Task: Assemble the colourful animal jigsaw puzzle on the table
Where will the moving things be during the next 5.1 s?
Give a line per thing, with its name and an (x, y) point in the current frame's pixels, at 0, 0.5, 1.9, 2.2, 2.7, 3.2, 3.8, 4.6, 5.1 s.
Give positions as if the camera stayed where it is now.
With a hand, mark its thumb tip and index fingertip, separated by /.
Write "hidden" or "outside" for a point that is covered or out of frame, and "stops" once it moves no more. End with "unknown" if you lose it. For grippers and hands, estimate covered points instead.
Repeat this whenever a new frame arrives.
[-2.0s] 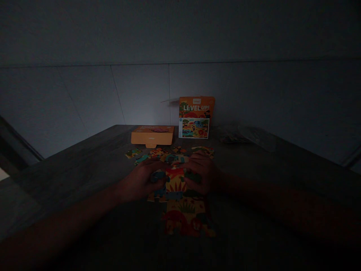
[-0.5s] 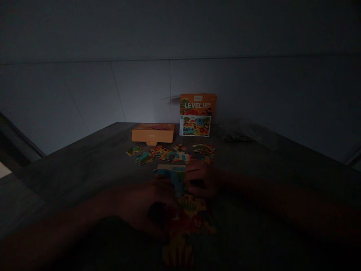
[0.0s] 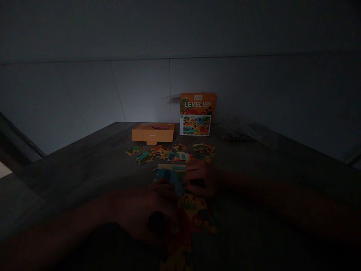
turquoise and green puzzle piece: (144, 157) (144, 157) (144, 157) (146, 156) (158, 157) (170, 175) (176, 179) (175, 173) (161, 149)
left hand: (166, 261)/(177, 239) (167, 261)/(172, 241) (152, 160)/(150, 157) (150, 163)/(146, 151) (161, 158)/(162, 155) (167, 171)/(167, 170) (169, 176)/(174, 175) (166, 172)/(166, 172) (154, 150)/(152, 155)
right hand: (189, 189)/(187, 188) (188, 188)/(188, 188) (187, 187)/(183, 188) (188, 187)/(183, 187) (186, 185)/(179, 178) (184, 183)/(185, 177) (185, 187)/(191, 184) (187, 172)/(193, 176) (188, 166)/(193, 172)

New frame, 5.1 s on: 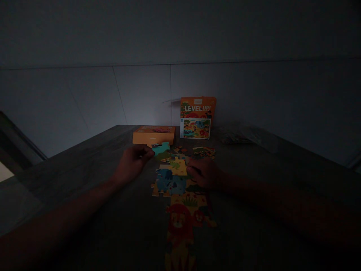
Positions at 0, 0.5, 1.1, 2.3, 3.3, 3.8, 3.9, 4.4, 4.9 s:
turquoise and green puzzle piece: (161, 151) (164, 166) hidden hidden hidden hidden hidden hidden hidden
yellow puzzle piece with green plant: (178, 167) (177, 168) (161, 158) (144, 159) stops
yellow puzzle piece with multicoloured animal pattern: hidden hidden hidden hidden hidden hidden hidden (197, 152) (183, 157)
left hand: (154, 153)/(152, 157) (161, 166)/(158, 172) (156, 155)/(153, 162) (166, 196)/(177, 169) (164, 162)/(166, 153) (159, 164)/(160, 156) (161, 165)/(162, 156) (165, 178)/(174, 163) (170, 192)/(183, 170)
right hand: (188, 169)/(193, 175) (188, 170)/(193, 176) (187, 165)/(190, 169) (191, 158)/(190, 153) (198, 158)/(193, 146) (200, 156)/(201, 150) (199, 155)/(200, 149) (199, 152)/(197, 145) (190, 158)/(191, 153)

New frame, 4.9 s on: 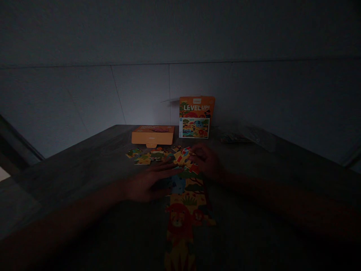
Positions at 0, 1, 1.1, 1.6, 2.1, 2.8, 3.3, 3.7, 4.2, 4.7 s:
yellow puzzle piece with multicoloured animal pattern: (182, 157) (178, 163) (173, 162) (173, 173) (177, 177) (181, 179) (180, 177) (176, 169) (174, 166) hidden
yellow puzzle piece with orange lion body: (194, 168) (194, 168) (194, 168) (194, 168) (194, 168) (194, 168) (194, 168) (194, 165) (193, 161) (179, 172)
left hand: (169, 192)/(182, 170) (164, 161)/(166, 153) (163, 161)/(167, 155) (166, 166)/(169, 163) (168, 173)/(171, 163) (165, 197)/(180, 184) (166, 192)/(181, 187) (162, 178)/(176, 175) (164, 176)/(178, 167) (171, 180)/(180, 161)
right hand: (189, 158)/(190, 153) (183, 172)/(179, 157) (183, 173)/(179, 156) (194, 145)/(193, 151) (206, 170)/(193, 160) (207, 155)/(207, 155) (197, 174)/(196, 166) (202, 167)/(198, 169) (192, 168)/(189, 153) (179, 172)/(180, 152)

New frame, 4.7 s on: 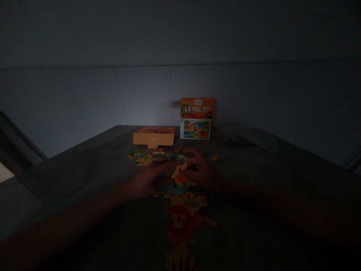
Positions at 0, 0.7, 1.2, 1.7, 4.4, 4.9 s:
yellow puzzle piece with orange lion body: (181, 175) (177, 168) (176, 166) (179, 171) stops
left hand: (172, 181)/(181, 162) (169, 179)/(168, 161) (170, 182)/(165, 163) (170, 173)/(175, 162) (170, 177)/(166, 177) (170, 177)/(166, 178)
right hand: (180, 173)/(181, 153) (179, 181)/(176, 158) (180, 178)/(176, 156) (182, 170)/(180, 155) unknown

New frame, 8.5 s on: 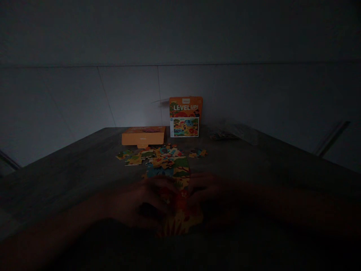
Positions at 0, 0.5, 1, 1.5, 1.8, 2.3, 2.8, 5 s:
yellow puzzle piece with red spiky plant: (173, 225) (173, 225) (173, 225) (173, 225) (167, 225) (185, 222) (194, 225) (195, 225)
yellow puzzle piece with orange lion body: (192, 215) (192, 215) (192, 216) (192, 218) (190, 217) (208, 216) (216, 218) (216, 218)
joined puzzle section with lion faces: (177, 199) (177, 199) (177, 199) (177, 199) (173, 199) (188, 200) (195, 200) (194, 197)
left hand: (159, 230)/(174, 221) (158, 230)/(173, 219) (162, 209)/(174, 203) (157, 171)/(166, 168) (150, 168)/(161, 166) (152, 169)/(162, 166) (151, 168)/(160, 166) (138, 160)/(134, 155)
right hand: (205, 234)/(190, 211) (208, 236)/(191, 211) (201, 217)/(195, 211) (175, 215)/(156, 195) (170, 217)/(153, 193) (167, 189)/(170, 187) (172, 195)/(175, 192) (170, 174)/(165, 171)

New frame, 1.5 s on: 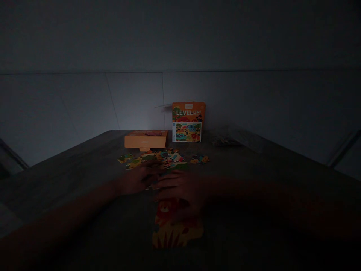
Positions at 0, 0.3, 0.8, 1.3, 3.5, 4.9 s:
yellow puzzle piece with red spiky plant: (168, 237) (166, 236) (184, 234) (194, 237) stops
yellow puzzle piece with orange lion body: (192, 229) (190, 227) (209, 228) (217, 230) stops
joined puzzle section with lion faces: (173, 207) (172, 208) (188, 209) (195, 210) (195, 206) (195, 206)
left hand: (158, 177)/(166, 173) (151, 173)/(162, 171) (152, 174)/(163, 171) (152, 173)/(161, 171) (140, 163)/(136, 159) (122, 149)/(123, 148)
right hand: (174, 225)/(155, 201) (170, 226)/(153, 200) (168, 196)/(170, 194) (172, 202)/(175, 199) (171, 180)/(166, 176) (170, 179)/(166, 179)

